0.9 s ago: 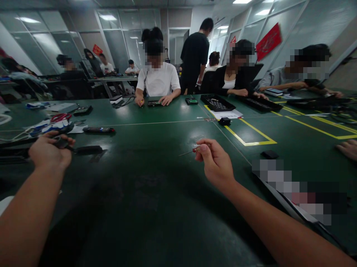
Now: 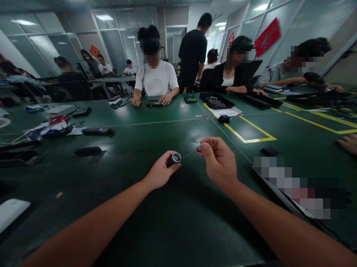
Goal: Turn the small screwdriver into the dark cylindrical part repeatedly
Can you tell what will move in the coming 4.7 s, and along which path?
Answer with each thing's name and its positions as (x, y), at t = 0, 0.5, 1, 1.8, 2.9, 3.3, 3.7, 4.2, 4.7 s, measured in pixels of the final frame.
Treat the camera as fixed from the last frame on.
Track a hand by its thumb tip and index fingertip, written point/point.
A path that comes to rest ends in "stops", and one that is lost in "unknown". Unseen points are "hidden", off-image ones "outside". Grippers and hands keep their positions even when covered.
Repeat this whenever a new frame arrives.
small red-handled screwdriver: (198, 150) (193, 149) (193, 151) (193, 153) (192, 151) (194, 148) (192, 150) (190, 156) (189, 155)
right hand: (202, 143)/(199, 145) (195, 147)/(193, 147) (196, 146)/(194, 149) (199, 147)/(194, 152) (199, 142)/(195, 147) (203, 139)/(198, 143) (198, 145)/(194, 147) (193, 149)/(189, 155) (194, 150)/(190, 152)

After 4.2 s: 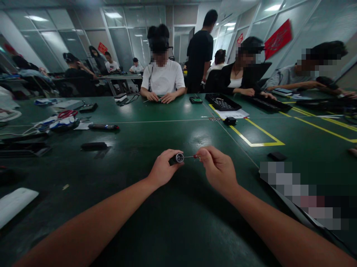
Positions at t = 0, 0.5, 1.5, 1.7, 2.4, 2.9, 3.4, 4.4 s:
small red-handled screwdriver: (196, 156) (196, 156) (201, 148) (200, 149) (196, 155) (196, 155) (202, 149) (195, 154)
right hand: (201, 150)/(196, 155) (201, 151)/(197, 153) (209, 139)/(205, 145) (208, 141)/(203, 146) (203, 148)/(198, 151) (202, 149)/(197, 150) (208, 139)/(205, 146) (201, 148)/(197, 148)

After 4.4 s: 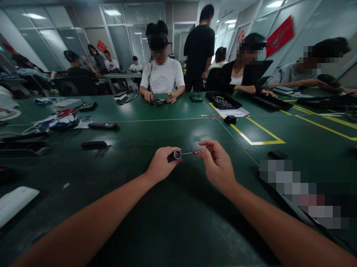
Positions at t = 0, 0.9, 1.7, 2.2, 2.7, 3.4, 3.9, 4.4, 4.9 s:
right hand: (201, 146)/(197, 147) (208, 138)/(204, 145) (205, 143)/(200, 145) (195, 148)/(199, 145) (201, 145)/(196, 146) (203, 144)/(200, 139) (200, 146)/(195, 145) (200, 146)/(197, 145) (206, 139)/(203, 146)

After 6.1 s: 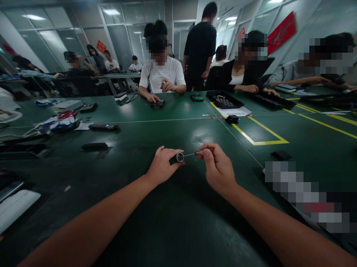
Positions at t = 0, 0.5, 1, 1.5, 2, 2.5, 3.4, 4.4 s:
right hand: (204, 148)/(199, 149) (209, 140)/(206, 144) (205, 145)/(201, 148) (202, 149)/(198, 148) (208, 140)/(205, 144) (202, 148)/(198, 150) (207, 141)/(204, 145) (201, 148)/(199, 149)

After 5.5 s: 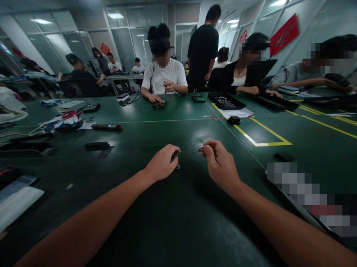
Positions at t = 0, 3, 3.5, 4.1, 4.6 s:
dark cylindrical part with silver rim: hidden (55, 149) (55, 146) (139, 145) (178, 157)
left hand: (177, 158)/(180, 153) (51, 143)/(49, 140) (54, 141)/(56, 140) (139, 145)/(143, 142) (183, 165)/(184, 153)

